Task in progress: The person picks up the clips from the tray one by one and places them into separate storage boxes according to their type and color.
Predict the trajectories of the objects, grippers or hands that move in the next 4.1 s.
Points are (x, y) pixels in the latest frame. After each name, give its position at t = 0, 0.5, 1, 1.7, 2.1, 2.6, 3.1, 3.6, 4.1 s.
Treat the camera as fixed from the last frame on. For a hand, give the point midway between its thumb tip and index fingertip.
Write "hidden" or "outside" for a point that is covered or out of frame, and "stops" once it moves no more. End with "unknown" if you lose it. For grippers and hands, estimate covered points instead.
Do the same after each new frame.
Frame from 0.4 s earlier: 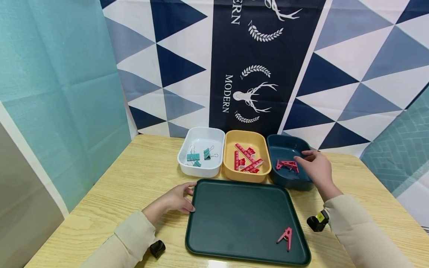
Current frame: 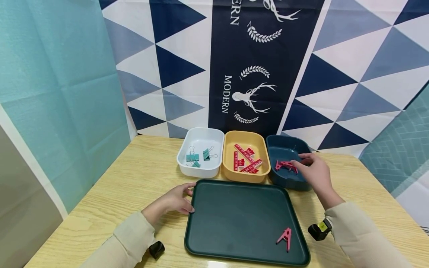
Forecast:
pink clothespin: (286, 237) (286, 237) (286, 237) (286, 237) (286, 237) (286, 237) (284, 236) (278, 229) (281, 219)
right hand: (304, 158) (301, 165) (297, 177) (294, 199) (290, 211) (287, 236) (284, 241) (282, 232) (282, 215)

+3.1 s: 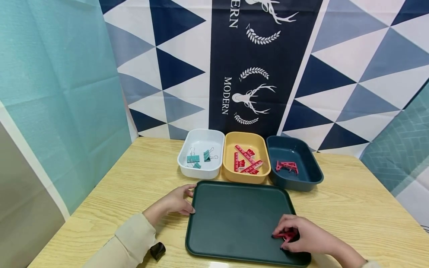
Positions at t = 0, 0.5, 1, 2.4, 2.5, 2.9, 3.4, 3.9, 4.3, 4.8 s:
pink clothespin: (285, 236) (279, 229) (281, 219) (292, 177) (293, 174) (294, 165) (294, 162) (291, 171) stops
right hand: (285, 241) (282, 232) (282, 216) (295, 171) (296, 168) (299, 162) (299, 158) (304, 157) (309, 154) (308, 156)

